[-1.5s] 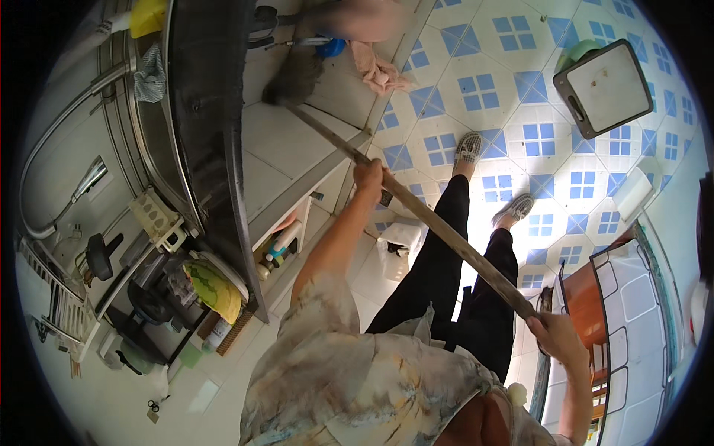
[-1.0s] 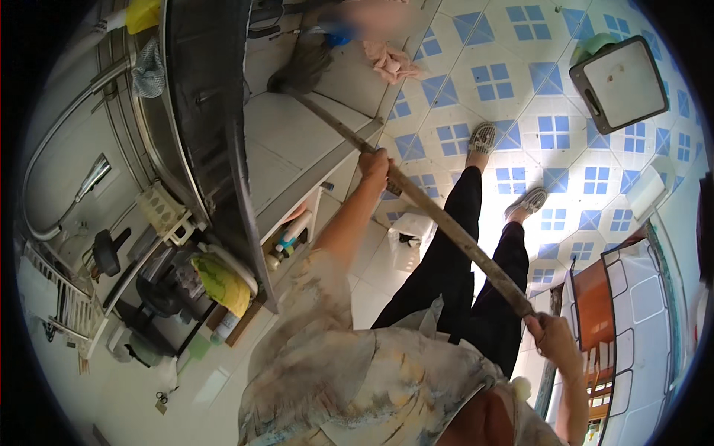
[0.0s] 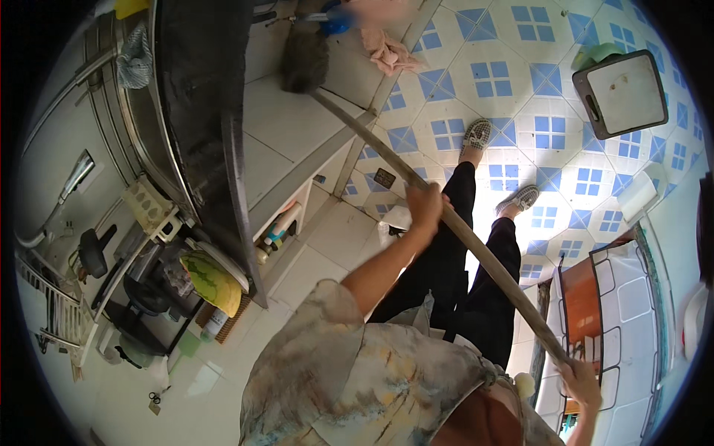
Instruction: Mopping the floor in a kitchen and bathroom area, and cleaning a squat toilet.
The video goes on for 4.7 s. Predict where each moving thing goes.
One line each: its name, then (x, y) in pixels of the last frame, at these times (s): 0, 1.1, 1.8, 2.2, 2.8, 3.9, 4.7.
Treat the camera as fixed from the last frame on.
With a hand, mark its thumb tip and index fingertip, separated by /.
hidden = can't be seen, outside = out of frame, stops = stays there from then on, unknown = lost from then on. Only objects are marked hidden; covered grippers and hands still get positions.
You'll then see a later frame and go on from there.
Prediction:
wooden-handled string mop: (408, 174) (457, 219) (427, 213) (422, 197) (436, 190) (569, 266) (479, 253)
left hand: (436, 185)/(434, 188) (487, 224)/(489, 236) (469, 221)/(469, 231) (386, 145)/(388, 153) (397, 148)/(383, 137) (600, 291)/(598, 282) (481, 231)/(476, 224)
right hand: (562, 364)/(561, 375) (614, 410)/(618, 413) (625, 393)/(630, 399) (539, 345)/(551, 347) (541, 321)/(551, 318) unknown

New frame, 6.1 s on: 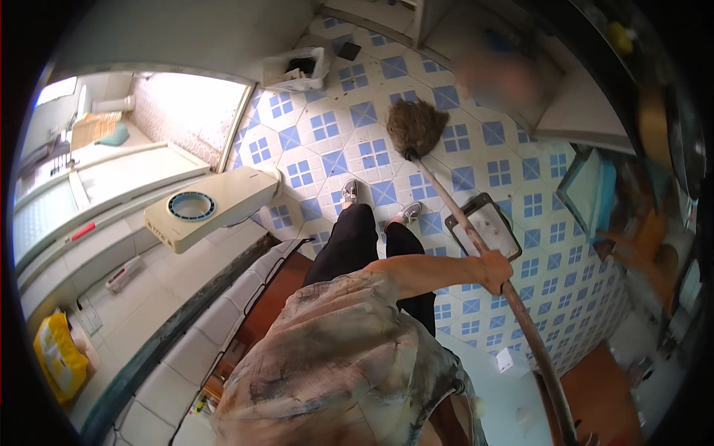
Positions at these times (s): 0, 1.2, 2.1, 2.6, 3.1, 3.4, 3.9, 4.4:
wooden-handled string mop: (471, 233) (300, 165) (326, 163) (290, 146) (236, 126) (212, 110) (192, 88) (165, 89)
left hand: (495, 289)/(494, 279) (308, 161)/(310, 160) (327, 163)/(329, 164) (320, 155)/(320, 156) (258, 129)/(263, 126) (221, 108)/(227, 106) (193, 84)/(196, 85) (164, 95)/(170, 95)
right hand: (579, 442)/(595, 433) (368, 272)/(388, 283) (450, 239)/(470, 237) (498, 221)/(516, 216) unknown

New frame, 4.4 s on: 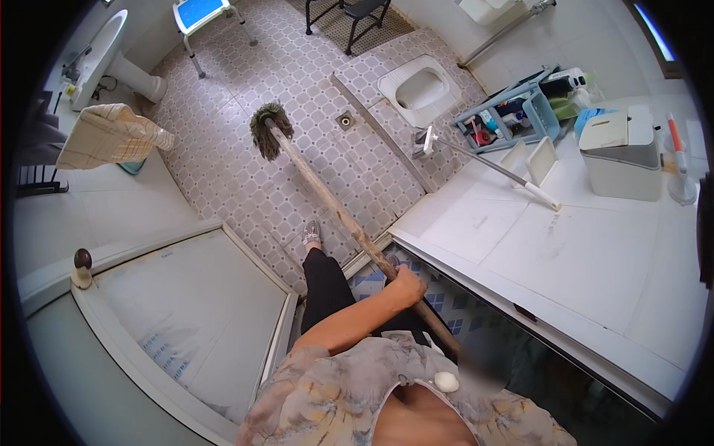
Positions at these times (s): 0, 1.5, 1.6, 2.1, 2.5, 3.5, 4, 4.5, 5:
wooden-handled string mop: (374, 252) (412, 139) (410, 131) (411, 119) (412, 130) (416, 109) (412, 91) (418, 89) (415, 98)
left hand: (415, 297)/(413, 294) (394, 174)/(397, 175) (396, 166)/(399, 168) (467, 59)/(469, 62) (516, 20)/(513, 19) (525, 17)/(530, 8) (496, 27)/(513, 27) (391, 84)/(415, 91) (396, 103)/(420, 116)

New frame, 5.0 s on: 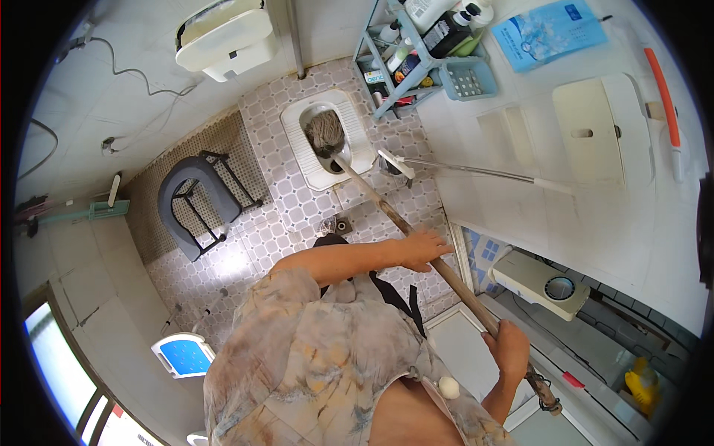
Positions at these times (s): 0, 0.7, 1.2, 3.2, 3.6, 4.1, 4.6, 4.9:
wooden-handled string mop: (437, 263) (459, 283) (448, 256) (382, 262) (389, 255) (384, 262) (386, 266) (389, 253)
left hand: (425, 269)/(445, 254) (439, 266)/(438, 261) (433, 244)/(433, 235) (395, 315)/(398, 309) (390, 284)/(395, 279) (384, 293)/(388, 288) (400, 323)/(403, 317) (390, 283)/(394, 280)
right hand: (485, 337)/(500, 334) (558, 390)/(561, 385) (576, 386)/(588, 378) (456, 425)/(464, 421) (454, 410)/(465, 403) (449, 418)/(461, 408) (455, 431)/(466, 426) (454, 408)/(467, 402)

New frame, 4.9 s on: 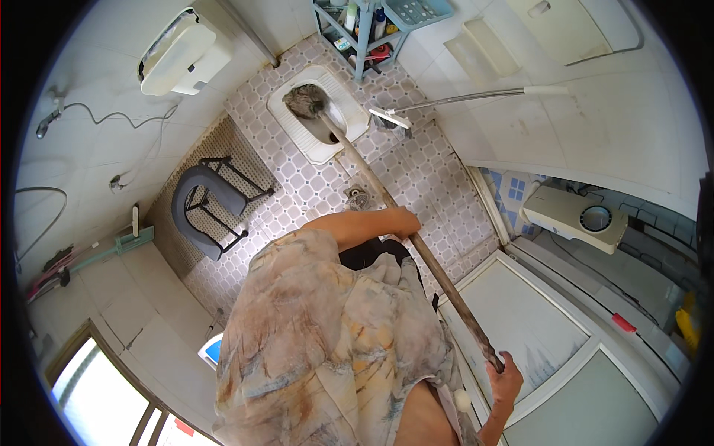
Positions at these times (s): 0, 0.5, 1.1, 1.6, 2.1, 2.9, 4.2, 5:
wooden-handled string mop: (390, 204) (388, 203) (394, 211) (396, 218) (390, 200) (391, 221) (390, 223) (385, 196)
left hand: (401, 236)/(405, 232) (401, 240)/(401, 233) (410, 244)/(414, 237) (420, 274)/(420, 264) (402, 230)/(407, 225) (411, 266)/(414, 261) (412, 278)/(415, 268) (396, 229)/(398, 222)
right hand: (489, 367)/(503, 359) (497, 372)/(513, 364) (492, 371)/(512, 363) (500, 390)/(512, 385) (477, 351)/(486, 354) (480, 382)/(493, 380) (482, 386)/(495, 385) (470, 353)/(481, 356)

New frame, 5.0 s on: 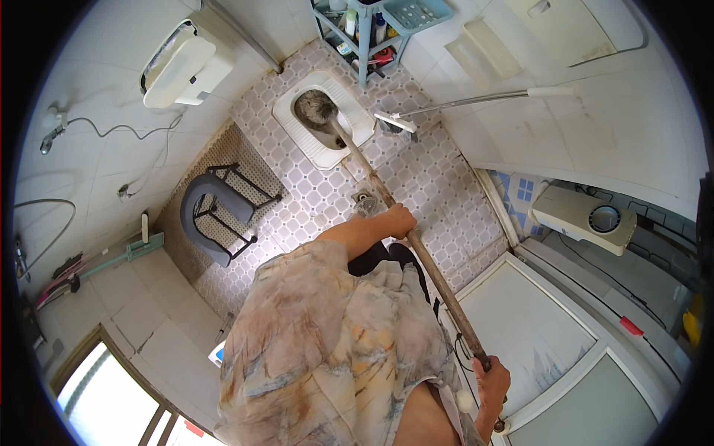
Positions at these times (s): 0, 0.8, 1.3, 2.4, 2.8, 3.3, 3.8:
wooden-handled string mop: (390, 203) (400, 227) (393, 209) (203, 168) (256, 237) (257, 250) (286, 205)
left hand: (403, 235)/(405, 228) (423, 290)/(426, 283) (406, 241)/(410, 235) (264, 135)/(261, 134) (261, 215)/(257, 214) (262, 228)/(256, 228) (256, 251)/(255, 251)
right hand: (475, 360)/(486, 363) (502, 397)/(509, 397) (481, 361)/(492, 364) (508, 267)/(507, 254) (443, 254)/(440, 243) (372, 165)/(368, 157) (323, 120)/(319, 107)

